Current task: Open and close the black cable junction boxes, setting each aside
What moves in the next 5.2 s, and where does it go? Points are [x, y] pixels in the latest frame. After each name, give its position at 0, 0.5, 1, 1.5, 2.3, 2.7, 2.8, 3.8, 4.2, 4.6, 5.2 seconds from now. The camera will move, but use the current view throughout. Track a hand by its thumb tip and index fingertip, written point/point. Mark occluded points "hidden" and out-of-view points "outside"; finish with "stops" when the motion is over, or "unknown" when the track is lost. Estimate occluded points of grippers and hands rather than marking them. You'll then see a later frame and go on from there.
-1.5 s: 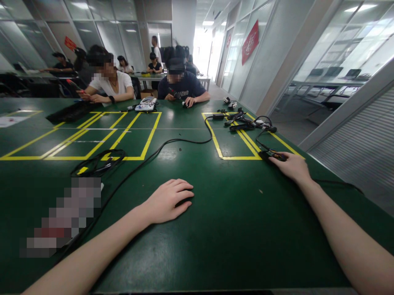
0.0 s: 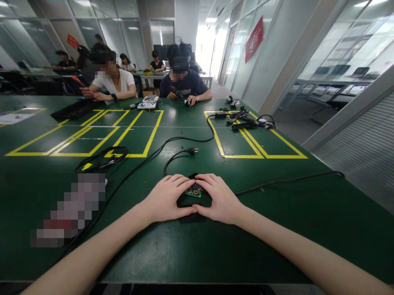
circuit board with black power cord: [195, 192] [193, 188] [193, 186] [194, 193] [195, 193] [194, 192] [194, 192] [193, 200] [193, 192] [193, 193] [194, 195]
black junction box base: [192, 218] [192, 218] [192, 218] [192, 218] [192, 218] [192, 218] [192, 218] [194, 206] [192, 197] [193, 198] [194, 201]
left hand: [195, 210]/[198, 184] [159, 176]/[139, 152] [185, 190]/[188, 172] [187, 193]/[190, 187] [185, 191]/[186, 193] [184, 190]/[185, 188] [184, 190]/[185, 187] [188, 211]/[185, 197] [179, 194]/[183, 192] [180, 192]/[185, 184] [181, 187]/[186, 183]
right hand: [194, 206]/[190, 184] [196, 204]/[190, 179] [196, 204]/[192, 176] [197, 202]/[196, 172] [198, 199]/[194, 189] [198, 198]/[194, 188] [197, 198]/[194, 186] [204, 199]/[207, 203] [205, 188]/[205, 194] [206, 185]/[209, 193] [206, 184]/[202, 177]

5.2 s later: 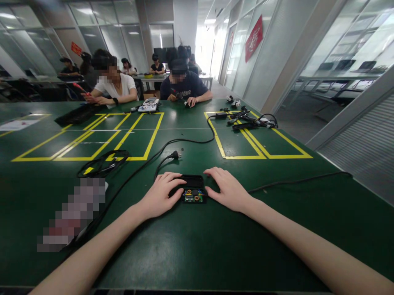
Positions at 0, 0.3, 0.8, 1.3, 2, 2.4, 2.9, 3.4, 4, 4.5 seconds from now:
black junction box base: [193, 202] [193, 202] [193, 202] [193, 202] [197, 204] [196, 204] [195, 203] [197, 207] [199, 208] [196, 209]
black junction box lid: [192, 181] [194, 183] [195, 185] [195, 192] [197, 196] [196, 197] [195, 196] [197, 200] stops
left hand: [181, 189]/[187, 185] [182, 191]/[189, 190] [182, 189]/[184, 183] [179, 189]/[185, 189] [184, 200]/[187, 193] [184, 207]/[189, 195] [186, 205]/[191, 194] [197, 211]/[193, 203] [201, 212]/[192, 203] [196, 197]/[190, 204]
right hand: [207, 186]/[203, 179] [207, 185]/[201, 181] [206, 189]/[199, 183] [206, 198]/[199, 190] [208, 206]/[205, 201] [207, 208]/[200, 199] [203, 208]/[192, 192] [199, 210]/[194, 200] [198, 212]/[197, 201] [204, 205]/[193, 193]

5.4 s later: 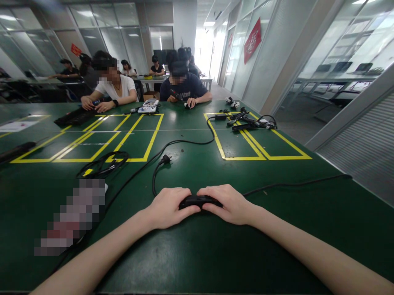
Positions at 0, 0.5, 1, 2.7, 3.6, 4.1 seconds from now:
circuit board with black power cord: hidden hidden hidden [272, 155] [281, 153] [227, 163]
black junction box base: [199, 204] [211, 187] [282, 144] [271, 158] [271, 156] [222, 170]
black junction box lid: [199, 199] [211, 182] [282, 139] hidden [277, 155] [223, 166]
left hand: [200, 209]/[187, 207] [193, 199]/[195, 180] [192, 208]/[198, 201] [191, 209]/[197, 201] [191, 209]/[197, 201] [191, 206]/[198, 198]
right hand: [202, 209]/[194, 198] [213, 191]/[202, 173] [275, 142]/[279, 130] unknown

